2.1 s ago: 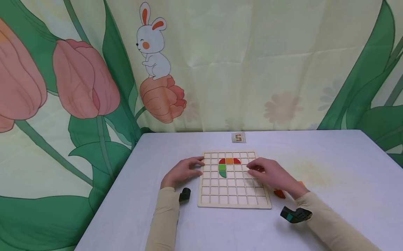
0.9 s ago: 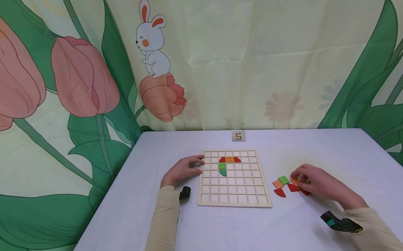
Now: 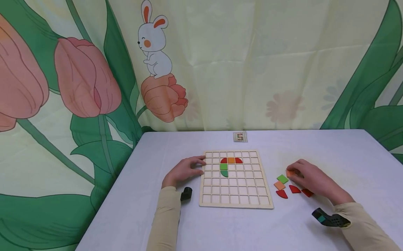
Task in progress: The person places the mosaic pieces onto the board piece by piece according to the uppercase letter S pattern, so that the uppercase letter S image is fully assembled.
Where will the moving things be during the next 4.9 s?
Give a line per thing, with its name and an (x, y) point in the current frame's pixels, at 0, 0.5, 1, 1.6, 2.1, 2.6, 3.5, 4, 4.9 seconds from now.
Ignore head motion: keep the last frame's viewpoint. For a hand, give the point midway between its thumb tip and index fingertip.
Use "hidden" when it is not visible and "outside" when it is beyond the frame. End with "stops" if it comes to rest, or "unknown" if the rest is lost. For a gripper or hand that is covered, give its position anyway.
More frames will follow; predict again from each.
orange square tile: (290, 174) (277, 170) (248, 176) (235, 174) stops
right hand: (291, 176) (278, 172) (248, 178) (236, 175) (234, 176) (234, 176) (253, 174) (286, 178) (297, 186)

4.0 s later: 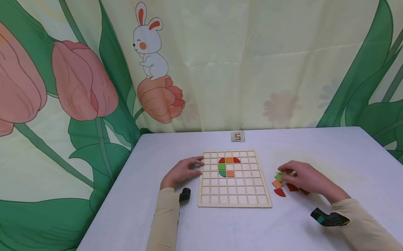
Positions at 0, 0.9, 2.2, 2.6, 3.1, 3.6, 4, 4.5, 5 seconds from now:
red quarter-circle tile: (292, 188) (293, 180) (292, 170) (290, 169) (278, 167) (248, 172) (241, 170) (239, 172) (239, 173)
right hand: (283, 176) (294, 184) (292, 174) (291, 173) (279, 169) (249, 174) (242, 173) (241, 176) (240, 176)

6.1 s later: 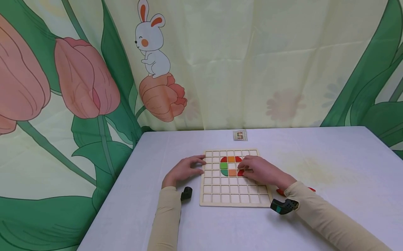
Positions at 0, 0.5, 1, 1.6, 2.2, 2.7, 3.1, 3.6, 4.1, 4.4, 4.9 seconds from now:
right hand: (243, 174) (243, 176) (243, 176) (245, 175) (244, 173) (243, 175) (242, 175) (243, 176) (279, 175) (297, 181) (289, 179)

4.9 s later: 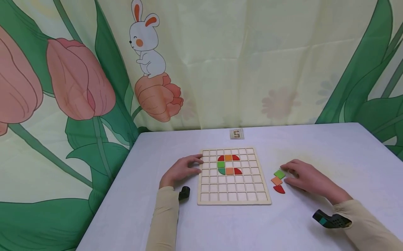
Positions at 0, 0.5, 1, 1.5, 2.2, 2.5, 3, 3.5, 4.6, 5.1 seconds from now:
green square tile: (280, 174) (280, 175) (280, 173) (279, 173) (266, 170) (251, 175) (242, 177) stops
right hand: (285, 177) (280, 178) (279, 176) (279, 177) (266, 172) (253, 177) (242, 180) (241, 181) (242, 180) (261, 170)

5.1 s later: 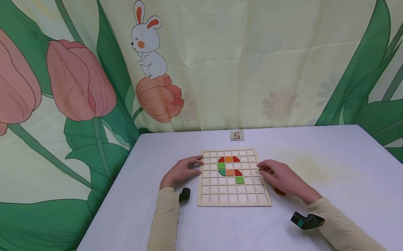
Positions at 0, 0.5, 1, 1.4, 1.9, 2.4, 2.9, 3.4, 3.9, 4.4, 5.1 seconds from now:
red quarter-circle tile: (305, 188) (305, 187) (304, 187) (296, 181) (289, 178) (286, 174) (283, 174) (281, 173) stops
right hand: (262, 171) (292, 182) (302, 191) (296, 186) (289, 181) (285, 178) (286, 177) (285, 174) (284, 175) (283, 175) (281, 176)

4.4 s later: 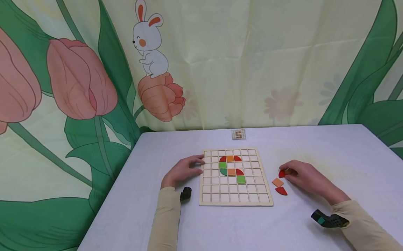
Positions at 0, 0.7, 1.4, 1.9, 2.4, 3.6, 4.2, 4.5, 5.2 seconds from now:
red quarter-circle tile: (282, 174) (281, 174) (281, 175) (279, 173) (265, 176) (246, 187) (242, 188) stops
right hand: (285, 175) (284, 176) (284, 179) (279, 177) (266, 180) (248, 189) (245, 190) stops

